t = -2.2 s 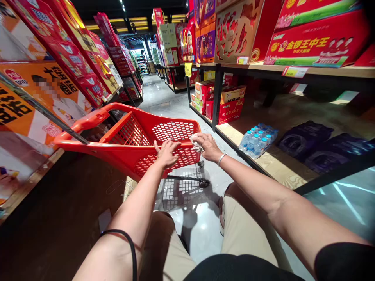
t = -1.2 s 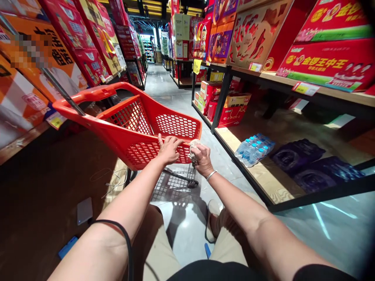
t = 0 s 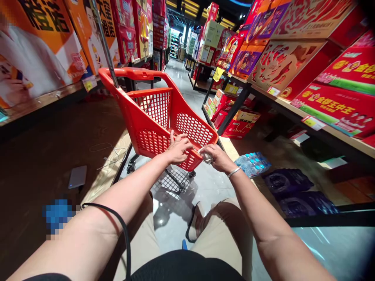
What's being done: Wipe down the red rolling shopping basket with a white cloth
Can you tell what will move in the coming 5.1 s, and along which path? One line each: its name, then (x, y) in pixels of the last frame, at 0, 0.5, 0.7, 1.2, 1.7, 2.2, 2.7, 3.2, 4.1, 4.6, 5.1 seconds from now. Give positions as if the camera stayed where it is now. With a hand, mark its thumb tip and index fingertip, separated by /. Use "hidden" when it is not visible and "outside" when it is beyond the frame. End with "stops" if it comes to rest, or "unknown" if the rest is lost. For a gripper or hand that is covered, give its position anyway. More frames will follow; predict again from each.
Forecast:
red rolling shopping basket: (167, 126) (170, 125) (174, 126) (173, 124) (171, 123) (170, 122) (162, 122) (161, 120) (160, 121) (162, 124) (162, 124)
white cloth: (206, 156) (205, 152) (201, 153) (186, 156) (186, 157) (186, 152) (198, 151) (182, 152) (184, 160) (174, 156) (195, 148)
left hand: (184, 155)/(193, 151) (178, 159)/(186, 148) (179, 165)/(187, 150) (173, 159)/(180, 150) (171, 156)/(179, 150) (169, 155)/(173, 151) (166, 145)/(168, 151) (162, 144)/(163, 151) (163, 151)/(159, 154) (167, 152)/(163, 155) (162, 150)/(164, 148)
right hand: (209, 157)/(200, 153) (207, 154)/(201, 148) (204, 154)/(198, 148) (181, 166)/(178, 162) (185, 163)/(181, 158) (183, 162)/(180, 155) (200, 153)/(196, 145) (179, 161)/(174, 157) (184, 165)/(179, 162) (175, 159)/(168, 149) (194, 151)/(193, 146)

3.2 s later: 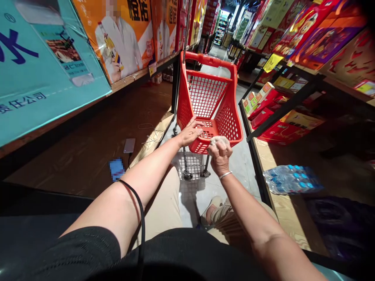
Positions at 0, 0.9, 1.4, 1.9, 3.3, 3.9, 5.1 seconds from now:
white cloth: (217, 143) (218, 151) (211, 144) (232, 142) (216, 143) (206, 135) (218, 132)
left hand: (203, 130)/(201, 138) (202, 137)/(197, 139) (204, 139)/(200, 141) (201, 137)/(202, 135) (193, 131)/(197, 132) (192, 137)/(198, 134) (186, 145)/(194, 138)
right hand: (213, 150)/(209, 146) (217, 156)/(213, 152) (212, 147)/(207, 137) (230, 145)/(231, 139) (214, 153)/(208, 148) (206, 142)/(201, 131) (220, 133)/(212, 129)

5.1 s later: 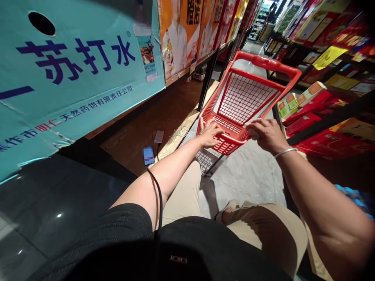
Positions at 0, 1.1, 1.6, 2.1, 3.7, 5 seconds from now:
red rolling shopping basket: (239, 111) (247, 116) (254, 120) (255, 119) (252, 117) (264, 119)
white cloth: (253, 132) (253, 138) (276, 127) (269, 132) hidden (239, 143)
left hand: (216, 141)/(225, 135) (215, 141)/(222, 138) (229, 140)/(225, 143) (226, 127)/(224, 139) (235, 141)/(234, 139) (230, 129)/(220, 140)
right hand: (254, 133)/(246, 128) (252, 143)/(247, 133) (270, 130)/(269, 124) (262, 137)/(263, 126) unknown

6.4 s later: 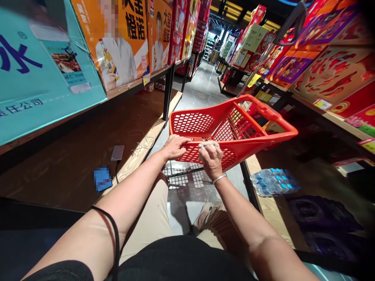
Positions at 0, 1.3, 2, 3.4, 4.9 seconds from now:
red rolling shopping basket: (221, 135) (218, 139) (214, 136) (213, 137) (207, 137)
white cloth: (207, 148) (210, 154) (190, 141) (222, 152) (199, 140)
left hand: (184, 149)/(192, 142) (177, 138)/(178, 142) (183, 147)/(186, 137) (196, 145)/(199, 137) (189, 144)/(194, 137)
right hand: (204, 155)/(198, 151) (208, 159)/(203, 155) (194, 144)/(191, 137) (221, 157)/(216, 152) (201, 143)/(197, 136)

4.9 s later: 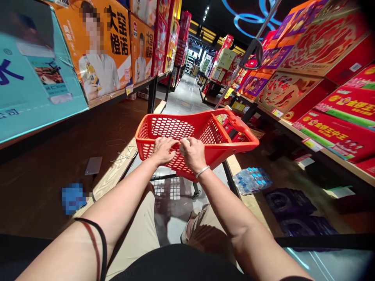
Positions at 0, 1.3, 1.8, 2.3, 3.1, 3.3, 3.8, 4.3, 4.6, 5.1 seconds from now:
red rolling shopping basket: (190, 143) (184, 142) (185, 142) (183, 142) (177, 138) (176, 137) (176, 137) (173, 139) (174, 142) (181, 140)
white cloth: (183, 146) (196, 171) (242, 141) (245, 143) (242, 136) (236, 146) (215, 115) (211, 120) (208, 125) (227, 151)
left hand: (174, 151)/(178, 144) (188, 148)/(192, 139) (188, 147)/(190, 140) (186, 146)/(188, 140) (196, 142)/(194, 138) (194, 142)/(194, 137) (197, 143)/(195, 144) (195, 145)/(193, 145) (193, 147)/(188, 134) (200, 152)/(205, 141)
right hand: (185, 149)/(181, 142) (197, 177)/(189, 175) (243, 143)/(243, 132) (246, 146)/(242, 136) (235, 139)/(234, 133) (231, 150)/(227, 142) (215, 119)/(212, 113) unknown

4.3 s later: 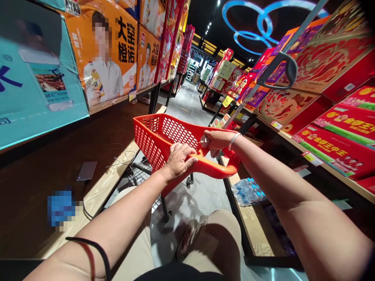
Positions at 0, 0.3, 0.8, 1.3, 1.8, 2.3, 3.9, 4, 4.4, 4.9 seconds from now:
red rolling shopping basket: (175, 149) (176, 152) (184, 151) (192, 152) (193, 153) (196, 152) (194, 154) (194, 153) (203, 151) (199, 151)
white cloth: (216, 132) (213, 138) (234, 168) (239, 157) (230, 135) (225, 174) (256, 154) (258, 150) (224, 159) (252, 151)
left hand: (198, 157)/(195, 156) (195, 158)/(191, 144) (203, 165)/(208, 153) (209, 172)/(205, 169) (216, 182)/(201, 170) (205, 175)/(196, 165) unknown

